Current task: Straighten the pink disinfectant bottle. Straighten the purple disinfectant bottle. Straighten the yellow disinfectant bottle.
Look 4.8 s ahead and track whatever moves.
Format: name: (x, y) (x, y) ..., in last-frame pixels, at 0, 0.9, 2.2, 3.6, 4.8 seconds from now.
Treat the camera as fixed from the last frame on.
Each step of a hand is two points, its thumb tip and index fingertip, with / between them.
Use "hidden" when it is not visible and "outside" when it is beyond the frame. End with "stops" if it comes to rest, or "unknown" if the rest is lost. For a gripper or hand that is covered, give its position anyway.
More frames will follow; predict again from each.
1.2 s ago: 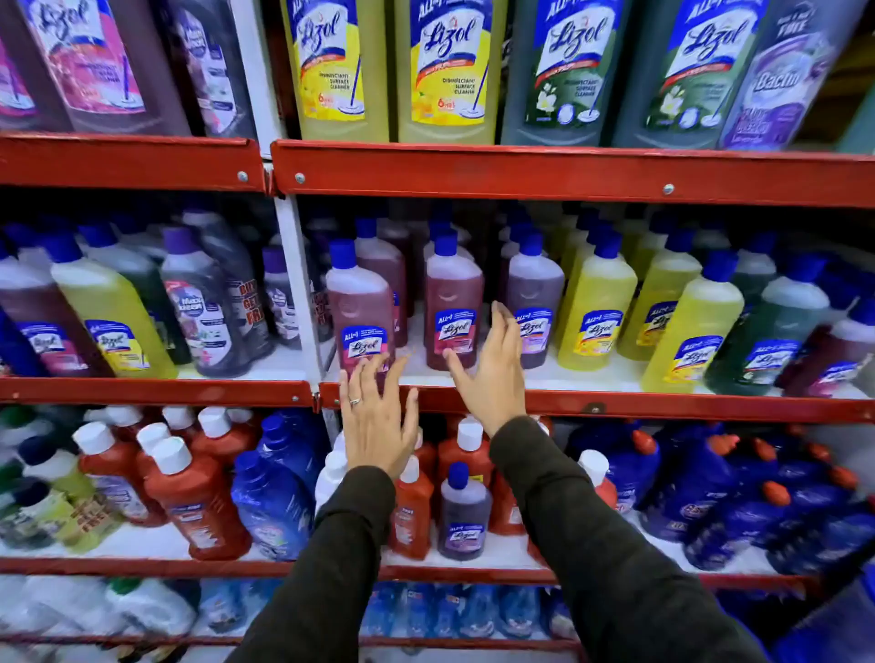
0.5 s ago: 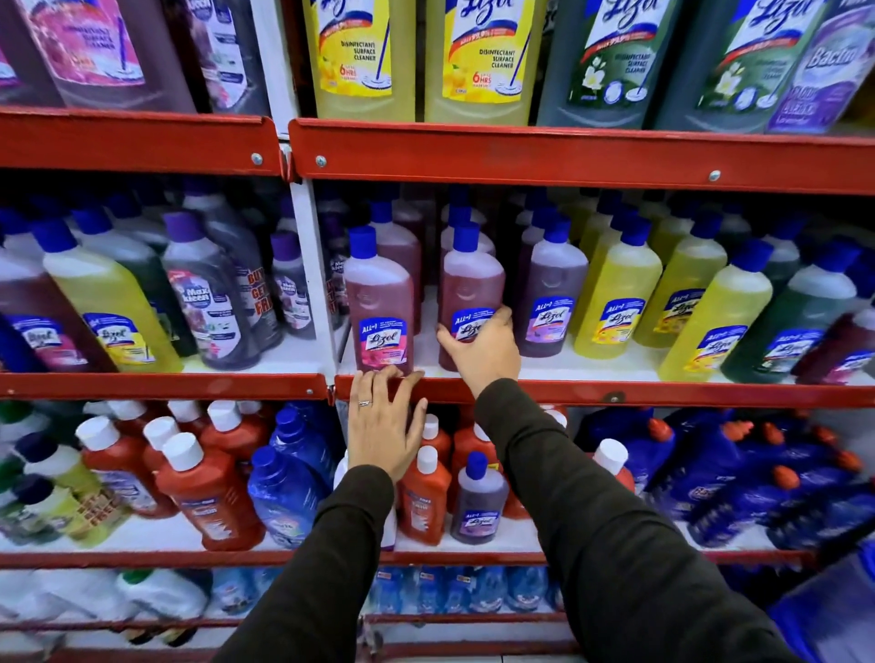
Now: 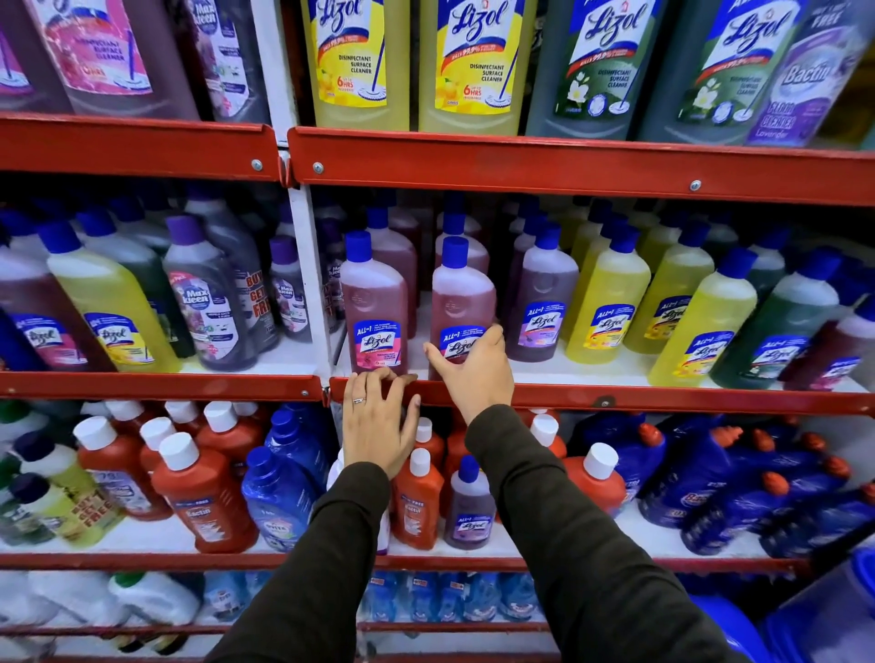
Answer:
purple disinfectant bottle with blue cap: (543, 298) (541, 297) (541, 319) (541, 319) (551, 316)
yellow disinfectant bottle with blue cap: (610, 301) (610, 301) (610, 295) (640, 319) (638, 320)
left hand: (409, 399)/(398, 386) (413, 393)/(395, 389) (414, 388)/(397, 388) (645, 364)/(612, 320) (545, 336)/(515, 309)
right hand: (427, 343)/(488, 326) (508, 324)/(568, 313) (574, 322)/(641, 314) (682, 331)/(655, 326) (591, 337)/(572, 319)

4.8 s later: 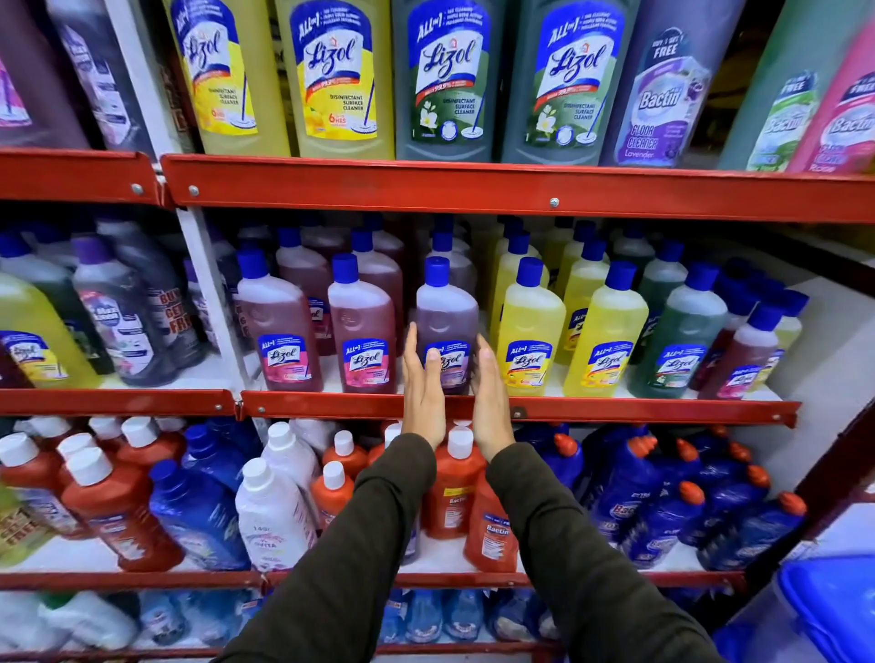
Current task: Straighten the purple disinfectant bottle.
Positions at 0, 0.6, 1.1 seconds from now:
left hand: (434, 348)/(414, 323) (417, 368)/(405, 335) (355, 349)/(339, 327)
right hand: (477, 348)/(472, 331) (484, 364)/(470, 363) (403, 356)/(403, 341)

